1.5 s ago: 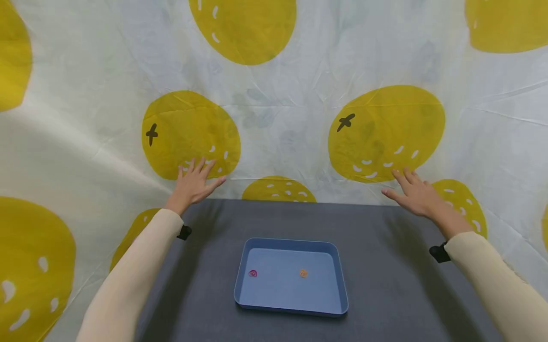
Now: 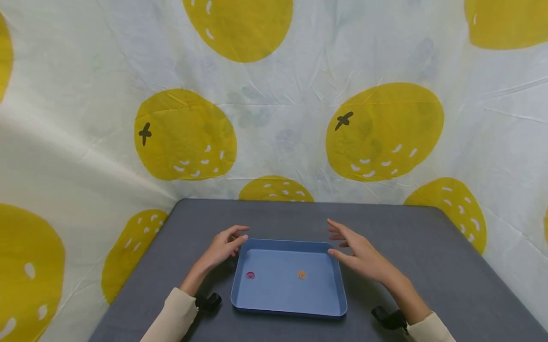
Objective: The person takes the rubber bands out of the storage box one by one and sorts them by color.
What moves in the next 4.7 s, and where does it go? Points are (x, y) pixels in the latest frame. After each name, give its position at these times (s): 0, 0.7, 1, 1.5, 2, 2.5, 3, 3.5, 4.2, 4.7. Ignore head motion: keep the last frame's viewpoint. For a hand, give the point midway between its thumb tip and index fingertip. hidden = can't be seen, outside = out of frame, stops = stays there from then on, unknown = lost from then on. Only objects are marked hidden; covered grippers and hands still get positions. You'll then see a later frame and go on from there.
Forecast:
right hand: (332, 236) (300, 234) (288, 238) (276, 242) (268, 248) (264, 258) (255, 271) (253, 275) (256, 272) (261, 264)

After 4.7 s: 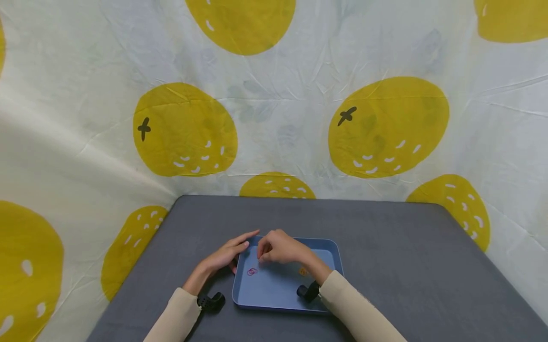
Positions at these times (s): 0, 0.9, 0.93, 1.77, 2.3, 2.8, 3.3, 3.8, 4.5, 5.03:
red rubber band: (259, 262) (282, 249) (284, 249) (334, 241) (355, 244) (358, 252) stops
right hand: (264, 262) (287, 251) (289, 250) (340, 242) (361, 245) (364, 253) (363, 253) (364, 251) (360, 240) (351, 238)

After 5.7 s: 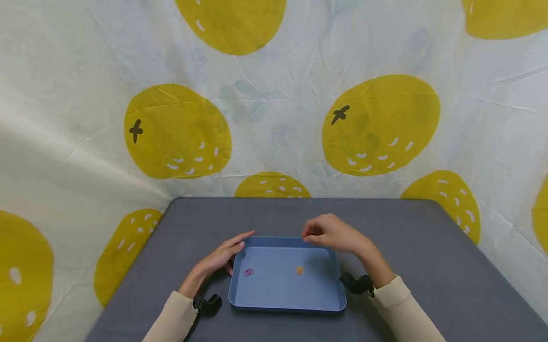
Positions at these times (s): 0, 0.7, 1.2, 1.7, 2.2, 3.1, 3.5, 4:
right hand: (309, 243) (282, 252) (265, 264) (257, 271) stops

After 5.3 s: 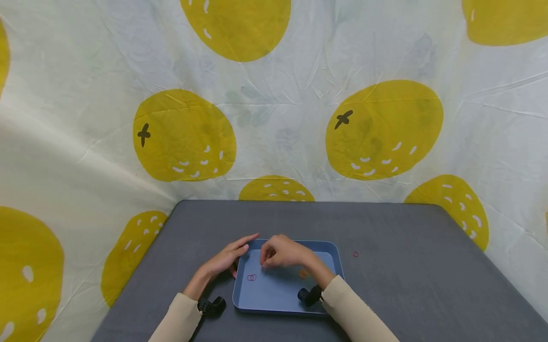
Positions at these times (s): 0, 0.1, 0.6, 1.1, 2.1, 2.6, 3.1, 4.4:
red rubber band: (262, 268) (265, 265) (283, 255) (300, 252) (327, 249) (340, 243) (358, 244) (366, 252)
right hand: (268, 267) (271, 265) (289, 257) (306, 255) (334, 249) (348, 244) (365, 245) (373, 254)

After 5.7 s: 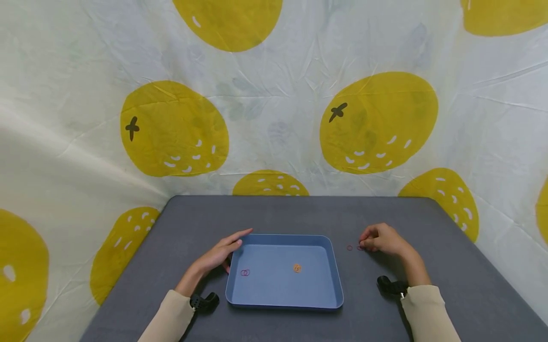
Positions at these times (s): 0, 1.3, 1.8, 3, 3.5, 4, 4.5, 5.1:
right hand: (367, 246) (350, 235) (339, 235) (287, 251) (264, 261) (251, 271) stops

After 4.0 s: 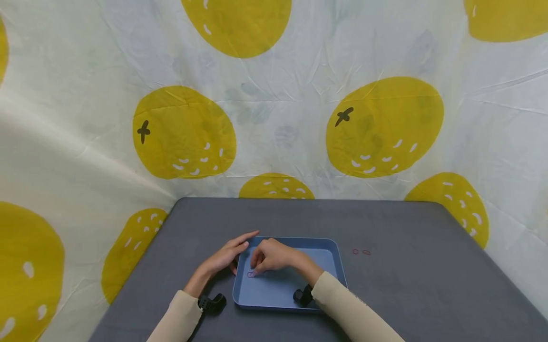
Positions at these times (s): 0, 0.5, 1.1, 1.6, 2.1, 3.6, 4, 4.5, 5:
red rubber band: hidden hidden (254, 274) (258, 273) (266, 267) (309, 253) (319, 249) (332, 245) (349, 243)
right hand: (257, 273) (256, 276) (257, 275) (263, 272) (271, 267) (315, 254) (324, 249) (339, 247) (356, 243)

